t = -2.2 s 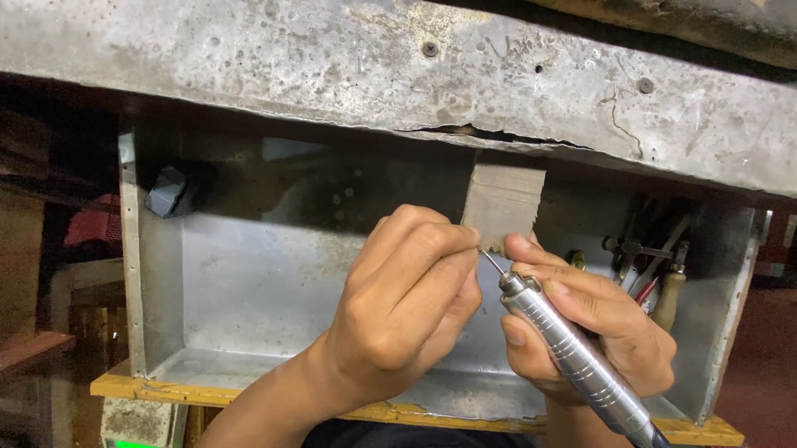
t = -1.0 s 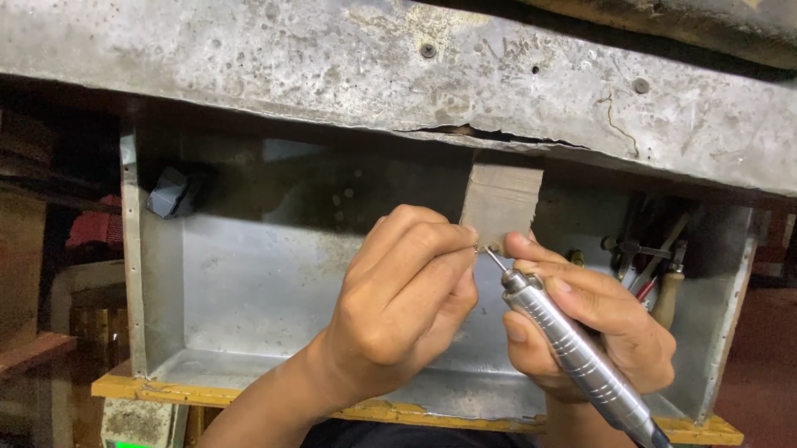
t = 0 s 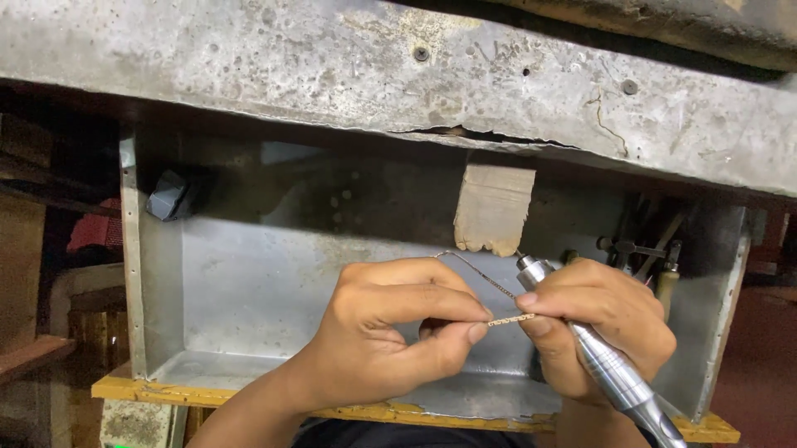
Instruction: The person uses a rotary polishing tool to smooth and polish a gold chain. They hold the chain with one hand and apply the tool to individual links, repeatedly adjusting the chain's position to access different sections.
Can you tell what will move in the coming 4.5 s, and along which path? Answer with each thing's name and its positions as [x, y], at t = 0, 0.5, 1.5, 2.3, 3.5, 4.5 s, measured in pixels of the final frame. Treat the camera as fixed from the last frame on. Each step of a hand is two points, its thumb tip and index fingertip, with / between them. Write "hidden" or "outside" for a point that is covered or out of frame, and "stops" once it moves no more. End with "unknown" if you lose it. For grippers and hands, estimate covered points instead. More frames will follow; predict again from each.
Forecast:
silver rotary polishing tool: [601, 361] [598, 359] [600, 339] [551, 351] stops
thin gold chain: [508, 320] [507, 321] [462, 245] stops
left hand: [480, 324]/[485, 325] [489, 331]/[493, 335] [453, 248]/[461, 253] [455, 248]/[464, 247] [453, 251]/[458, 247] [455, 244]/[459, 250]
right hand: [531, 311]/[526, 304] [524, 307]/[522, 299] [537, 314]/[594, 281] [498, 330]/[541, 294] [499, 317]/[541, 293] [498, 316]/[540, 293]

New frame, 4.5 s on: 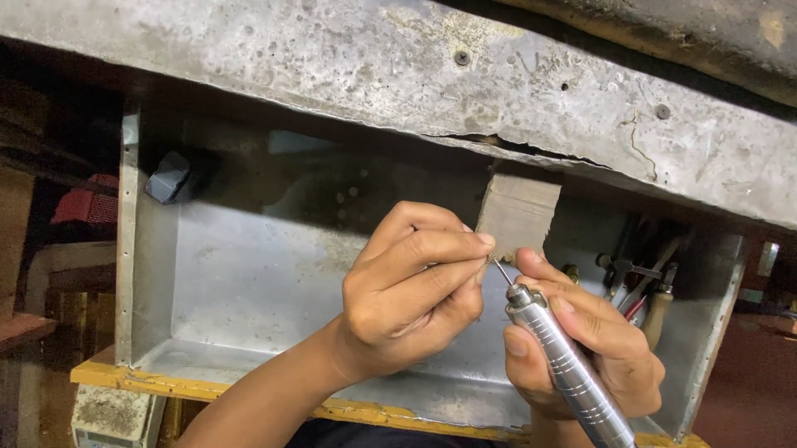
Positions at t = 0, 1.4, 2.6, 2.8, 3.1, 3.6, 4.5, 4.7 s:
silver rotary polishing tool: [567, 365] [568, 367] [570, 367] [569, 368] [569, 368] [571, 369] [593, 381] [599, 378]
thin gold chain: [489, 258] [492, 258] [493, 259] [492, 258] [493, 258] [493, 260] [510, 336] [516, 334]
left hand: [479, 255]/[483, 262] [482, 255]/[486, 259] [484, 258]/[483, 258] [486, 261]/[486, 260] [486, 261]/[483, 260] [484, 259]/[486, 262] [497, 338]/[515, 340] [500, 332]/[507, 335]
right hand: [512, 329]/[556, 310] [517, 328]/[558, 306] [517, 329]/[557, 309] [514, 329]/[557, 307] [514, 331]/[557, 308] [514, 328]/[556, 308] [515, 337]/[509, 298] [522, 324]/[518, 315]

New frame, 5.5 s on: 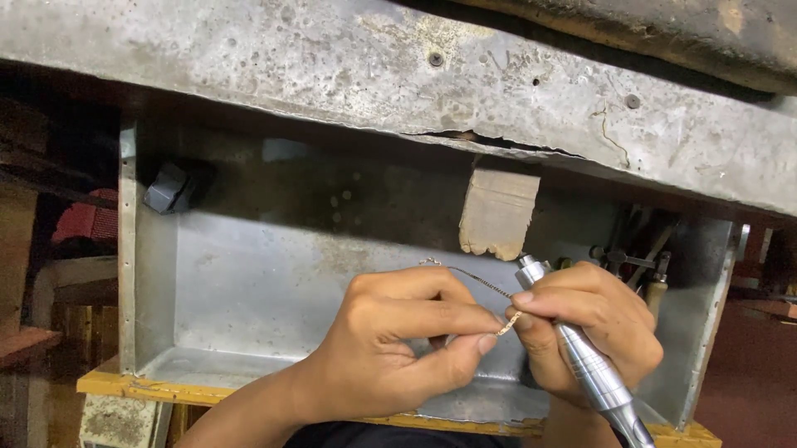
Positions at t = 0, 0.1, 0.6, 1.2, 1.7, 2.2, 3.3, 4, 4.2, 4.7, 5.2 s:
silver rotary polishing tool: [588, 361] [583, 362] [614, 344] [596, 347] [567, 352] stops
thin gold chain: [508, 324] [507, 326] [484, 311] [464, 249] [472, 246] stops
left hand: [488, 334]/[496, 338] [491, 337]/[502, 337] [479, 316]/[489, 319] [454, 248]/[465, 255] [462, 246]/[465, 252] [463, 246]/[466, 249] [465, 244]/[462, 250] [466, 246]/[467, 252] stops
right hand: [517, 306]/[520, 301] [510, 305]/[511, 301] [566, 284]/[567, 265] [548, 326]/[598, 283] [511, 323]/[550, 295] [510, 322]/[547, 293] [504, 313]/[543, 292] stops

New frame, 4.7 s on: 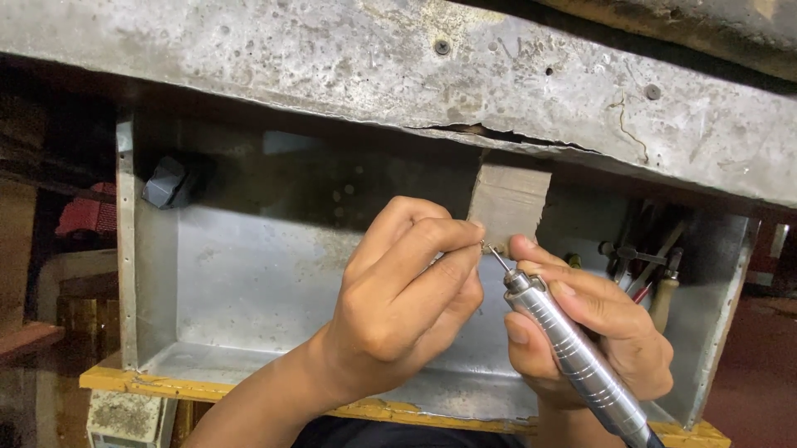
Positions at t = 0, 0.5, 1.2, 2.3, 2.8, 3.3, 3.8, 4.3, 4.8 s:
silver rotary polishing tool: [575, 353] [574, 353] [575, 354] [589, 367] [608, 372] [587, 367] [646, 342] [580, 364] [573, 358]
thin gold chain: [483, 246] [483, 246] [484, 248] [500, 337] [519, 329] [513, 342] [479, 279] [479, 251] [480, 252]
left hand: [475, 250]/[472, 256] [477, 250]/[475, 252] [474, 248]/[473, 254] [483, 336]/[498, 336] [491, 334]/[502, 335] [500, 352]/[516, 357] [463, 276]/[475, 287] [466, 250]/[476, 254] [469, 251]/[478, 255]
right hand: [512, 316]/[552, 297] [510, 316]/[551, 294] [510, 315]/[552, 293] [515, 320]/[507, 308] [541, 324]/[534, 314] [514, 320]/[503, 309] [631, 294]/[644, 267] [535, 345]/[564, 291] [517, 328]/[553, 297]

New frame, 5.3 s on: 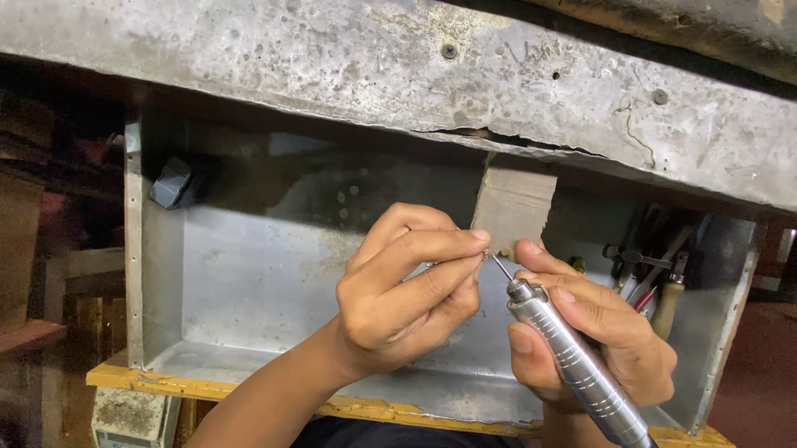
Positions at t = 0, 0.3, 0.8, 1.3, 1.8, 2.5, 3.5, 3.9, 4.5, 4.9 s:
silver rotary polishing tool: [577, 361] [578, 361] [578, 361] [580, 361] [579, 360] [580, 360] [581, 359] [581, 359] [612, 378] [582, 368]
thin gold chain: [486, 254] [486, 254] [487, 254] [489, 252] [489, 252] [489, 252] [490, 252] [490, 253] [482, 258] [500, 324]
left hand: [472, 254]/[480, 257] [473, 254]/[481, 258] [475, 256]/[478, 256] [480, 261]/[477, 256] [479, 259]/[477, 258] [480, 257]/[478, 256] [484, 256]/[477, 258] [483, 254]/[477, 257] [471, 253]/[476, 264] [485, 325]/[499, 334]
right hand: [519, 329]/[555, 298] [518, 330]/[554, 302] [520, 331]/[557, 300] [521, 332]/[557, 301] [519, 331]/[556, 300] [518, 332]/[557, 301] [518, 328]/[558, 300] [518, 328]/[557, 301] [580, 356]/[611, 322] [507, 331]/[501, 295]

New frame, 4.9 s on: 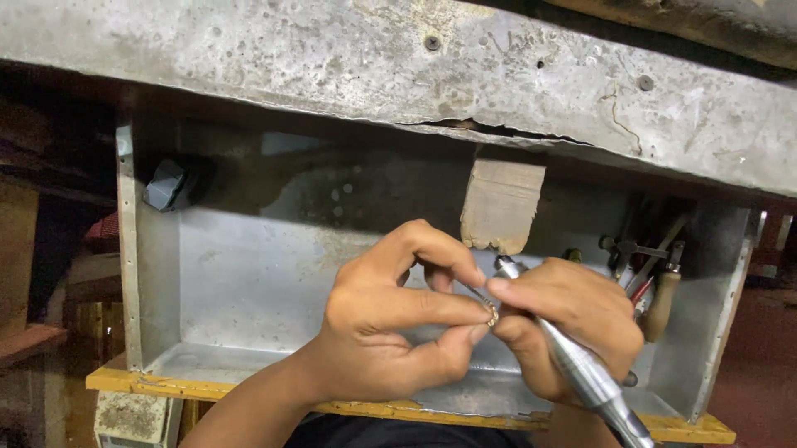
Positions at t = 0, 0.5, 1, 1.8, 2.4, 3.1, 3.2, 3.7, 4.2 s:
silver rotary polishing tool: [574, 357] [590, 353] [591, 356] [603, 358] [602, 349] [567, 349] stops
thin gold chain: [492, 315] [507, 312] [507, 313] [494, 314] [468, 253] [476, 242] stops
left hand: [476, 316]/[489, 325] [485, 316]/[493, 314] [488, 323]/[497, 324] [490, 318]/[499, 319] [460, 253]/[464, 260] [464, 244]/[467, 250] stops
right hand: [500, 322]/[494, 286] [524, 298]/[522, 296] [524, 301]/[530, 298] [546, 295]/[539, 278] [550, 326]/[602, 286] [506, 319]/[548, 290] stops

